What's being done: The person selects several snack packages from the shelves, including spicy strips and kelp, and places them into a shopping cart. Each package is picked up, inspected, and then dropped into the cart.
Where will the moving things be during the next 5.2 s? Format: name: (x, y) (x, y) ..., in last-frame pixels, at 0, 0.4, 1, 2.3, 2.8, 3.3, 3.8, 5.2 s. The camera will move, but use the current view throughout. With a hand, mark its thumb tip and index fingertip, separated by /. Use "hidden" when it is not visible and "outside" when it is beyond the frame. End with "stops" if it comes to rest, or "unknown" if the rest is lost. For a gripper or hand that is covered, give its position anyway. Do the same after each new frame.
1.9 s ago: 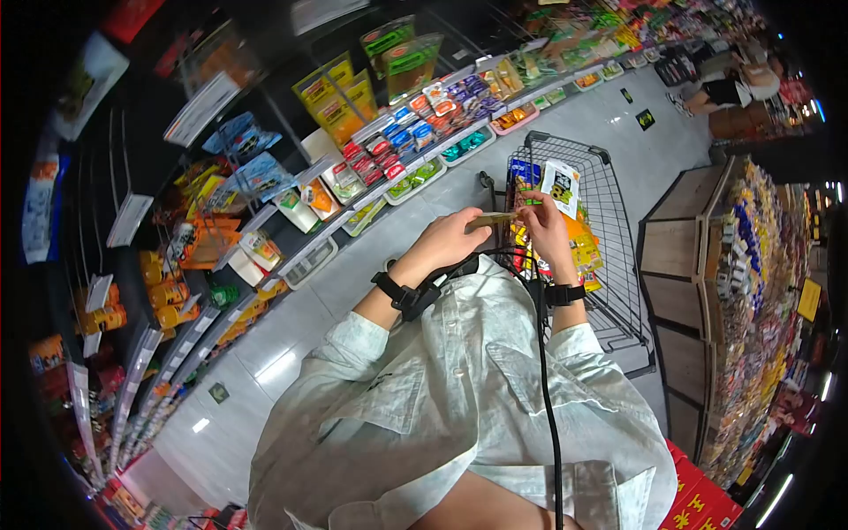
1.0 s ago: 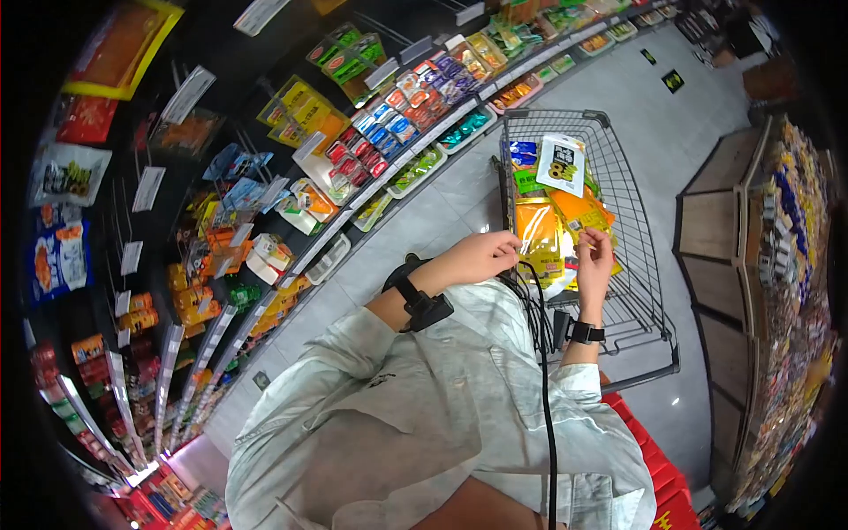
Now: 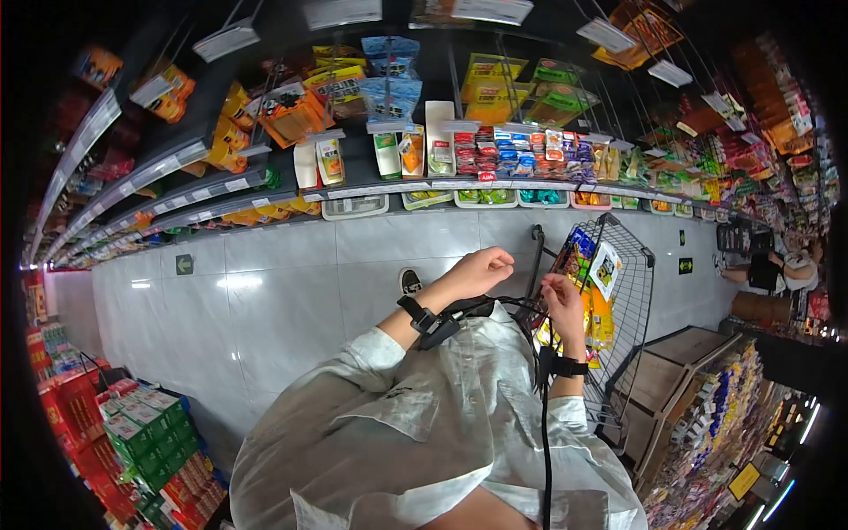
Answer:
yellow and red spicy strip packet: (339, 90) (339, 90) (339, 90) (339, 90) (341, 80) (343, 89) (346, 130) (351, 199)
left hand: (508, 271)/(509, 264) (489, 269)/(490, 261) (498, 229)/(496, 224) (298, 133)/(299, 125) (325, 83)/(316, 75) (327, 91)/(328, 87) (331, 109)/(331, 123) (325, 192)/(330, 202)
right hand: (546, 286)/(546, 279) (526, 280)/(525, 271) (527, 232)/(521, 224) (349, 103)/(344, 94) (349, 73)/(349, 57) (343, 86)/(346, 82) (335, 101)/(360, 113) (356, 210)/(365, 208)

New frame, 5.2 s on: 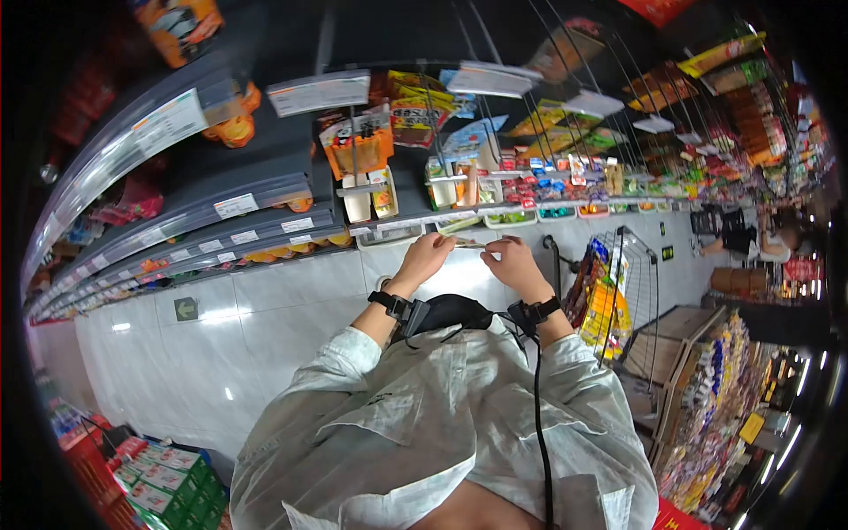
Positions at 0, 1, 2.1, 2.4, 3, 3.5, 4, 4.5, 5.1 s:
yellow and red spicy strip packet: (469, 244) (610, 309) stops
left hand: (452, 239)/(445, 247) (636, 319)/(629, 309) (594, 321)/(590, 316) (571, 327)/(569, 322) (492, 319)/(491, 310) (421, 290)/(421, 283) (423, 175)/(414, 163) (420, 116)/(398, 97) (411, 121)/(405, 121)
right hand: (483, 256)/(486, 252) (647, 322)/(642, 318) (629, 319)/(627, 315) (614, 316)/(611, 310) (558, 289)/(553, 280) (486, 225)/(480, 216) (452, 124)/(451, 110) (432, 124)/(437, 104) (432, 126)/(442, 107)

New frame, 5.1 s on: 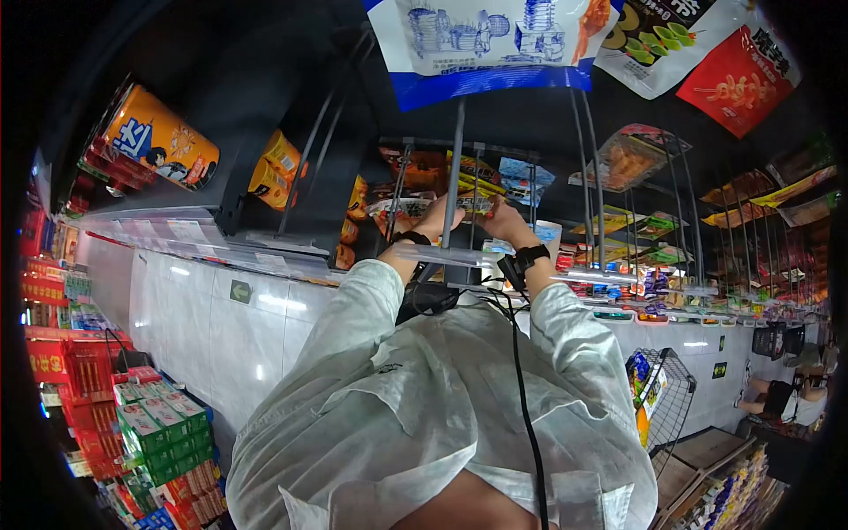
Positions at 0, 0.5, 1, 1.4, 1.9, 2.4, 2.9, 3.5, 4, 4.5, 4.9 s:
yellow and red spicy strip packet: (476, 205) (472, 211) (466, 249) (462, 282) (463, 288) (462, 347) (518, 411) (626, 465) (640, 484) (617, 481) hidden
left hand: (458, 209)/(455, 206) (462, 228)/(457, 234) (453, 250)/(449, 254) (454, 257)/(451, 270) (441, 267)/(451, 290) (448, 320)/(454, 342) (522, 396)/(511, 400) (627, 460)/(621, 459) (631, 495)/(635, 488) (597, 467)/(599, 460) (528, 451)/(534, 442)
right hand: (476, 219)/(494, 198) (484, 216)/(486, 206) (487, 232)/(491, 237) (479, 257)/(493, 263) (472, 264)/(497, 276) (484, 332)/(494, 338) (538, 408)/(533, 403) (636, 469)/(636, 463) (641, 494)/(647, 489) (631, 462)/(634, 454) (575, 453)/(576, 443)

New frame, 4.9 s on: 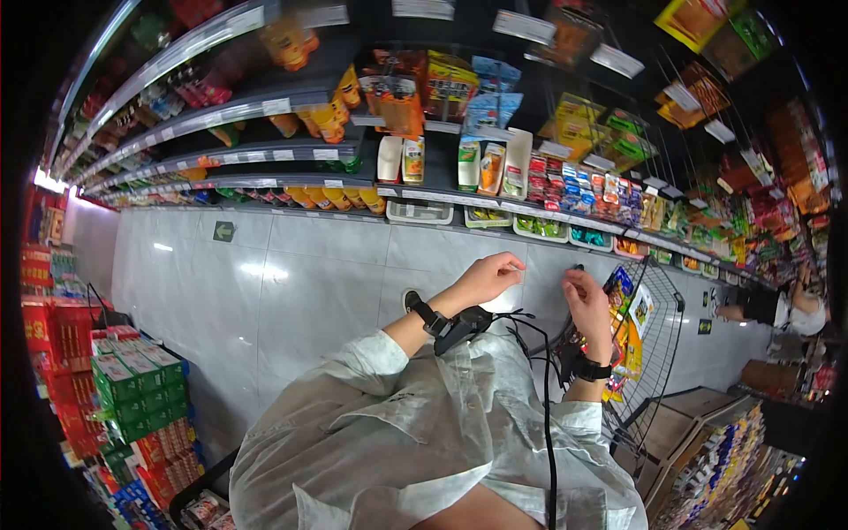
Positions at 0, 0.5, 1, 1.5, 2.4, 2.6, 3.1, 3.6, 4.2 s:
orange snack packet: (395, 106) (395, 106) (395, 106) (399, 110) (392, 141) (392, 155) (397, 172) (441, 235) (491, 283)
left hand: (517, 277)/(521, 270) (397, 238)/(401, 231) (357, 182)/(355, 175) (364, 103)/(357, 94) (354, 94)/(364, 100) (352, 103)/(363, 115) (338, 126)/(358, 143) (379, 170)/(391, 181) (486, 242)/(486, 250)
right hand: (569, 285)/(568, 275) (463, 217)/(463, 209) (403, 139)/(402, 132) (398, 92)/(401, 84) (393, 108)/(393, 111) (389, 114)/(390, 117) (386, 140)/(388, 141) (418, 188)/(421, 187) (519, 274)/(518, 274)

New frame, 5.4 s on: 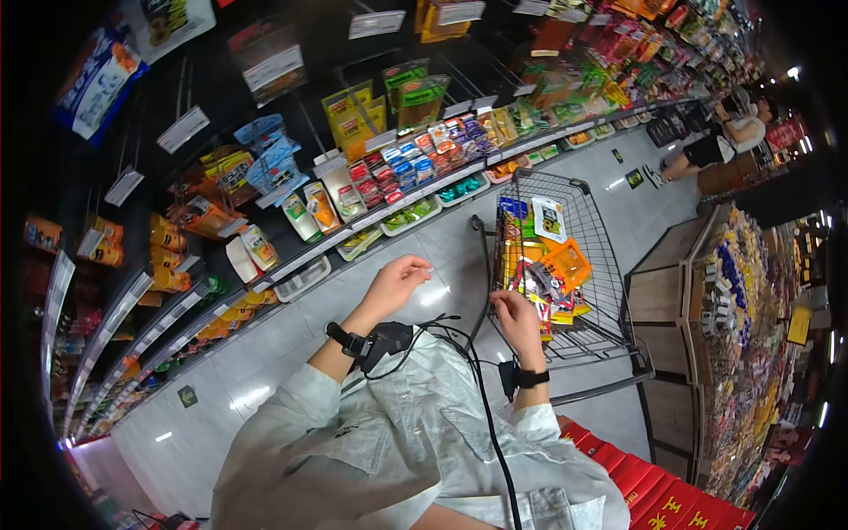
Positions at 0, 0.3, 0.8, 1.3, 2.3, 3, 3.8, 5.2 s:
orange snack packet: (205, 216) (205, 216) (205, 216) (205, 216) (197, 217) (198, 218) (208, 241) (267, 311)
left hand: (423, 273)/(429, 267) (327, 275)/(335, 272) (245, 283)/(252, 282) (206, 259)/(211, 256) (210, 205)/(209, 204) (205, 207)/(211, 215) (195, 224)/(207, 222) (249, 289)/(262, 293)
right hand: (499, 302)/(495, 297) (401, 279)/(397, 273) (308, 287)/(306, 282) (227, 233)/(225, 231) (225, 200)/(224, 193) (201, 201)/(196, 194) (203, 246)/(200, 244) (258, 310)/(261, 304)

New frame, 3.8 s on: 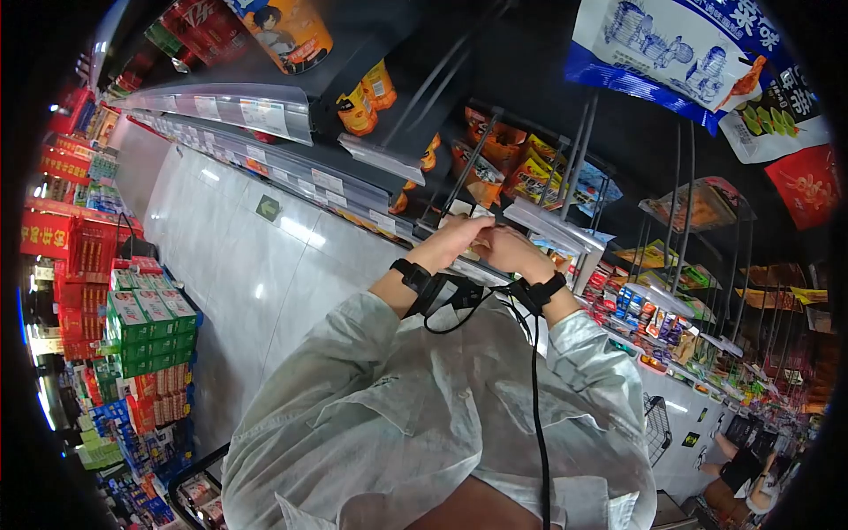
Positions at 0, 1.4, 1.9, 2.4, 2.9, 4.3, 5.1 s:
orange snack packet: (477, 238) (468, 365) (507, 421) (586, 511) (601, 521) hidden hidden
left hand: (488, 219)/(495, 225) (484, 355)/(481, 354) (517, 426)/(511, 421) outside/(591, 527) (556, 516)/(559, 512) (432, 346)/(441, 344) (427, 244)/(434, 240)
right hand: (474, 250)/(470, 237) (477, 388)/(479, 378) (512, 459)/(514, 448) outside outside (507, 341)/(507, 329) (473, 195)/(494, 173)

